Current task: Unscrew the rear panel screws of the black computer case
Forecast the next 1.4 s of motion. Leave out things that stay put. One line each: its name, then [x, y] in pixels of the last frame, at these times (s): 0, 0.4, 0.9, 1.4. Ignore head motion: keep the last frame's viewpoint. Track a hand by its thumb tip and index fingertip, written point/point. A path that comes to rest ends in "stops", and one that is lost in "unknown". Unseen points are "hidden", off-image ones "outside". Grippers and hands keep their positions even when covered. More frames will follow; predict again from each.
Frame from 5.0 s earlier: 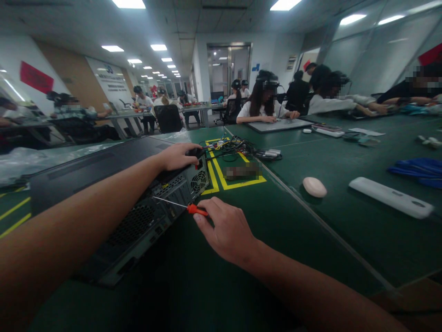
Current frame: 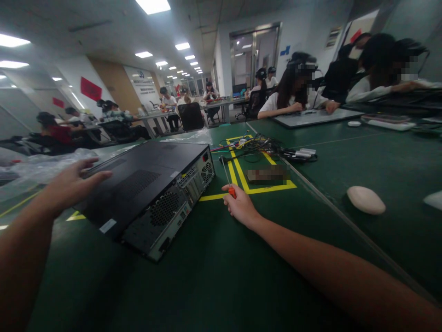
left hand: [109, 168]/[96, 161] [164, 200]/[148, 171] [165, 205]/[157, 176] [160, 201]/[161, 179]

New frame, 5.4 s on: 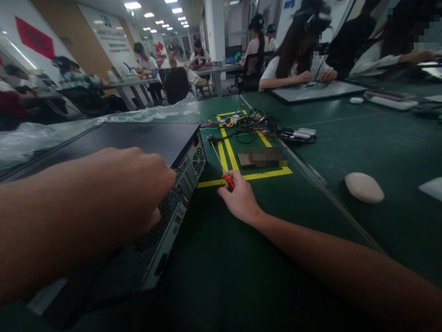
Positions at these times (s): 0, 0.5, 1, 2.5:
orange and black screwdriver: [226, 173] [230, 177] [218, 137] [243, 149]
black computer case: [117, 198] [93, 199] [93, 199] [125, 176]
left hand: [148, 208]/[143, 198] [185, 182]/[185, 138] [110, 322]/[81, 252] [118, 236]/[79, 212]
right hand: [221, 188]/[221, 180] [218, 189]/[225, 190] [207, 144]/[205, 135] [234, 160]/[232, 147]

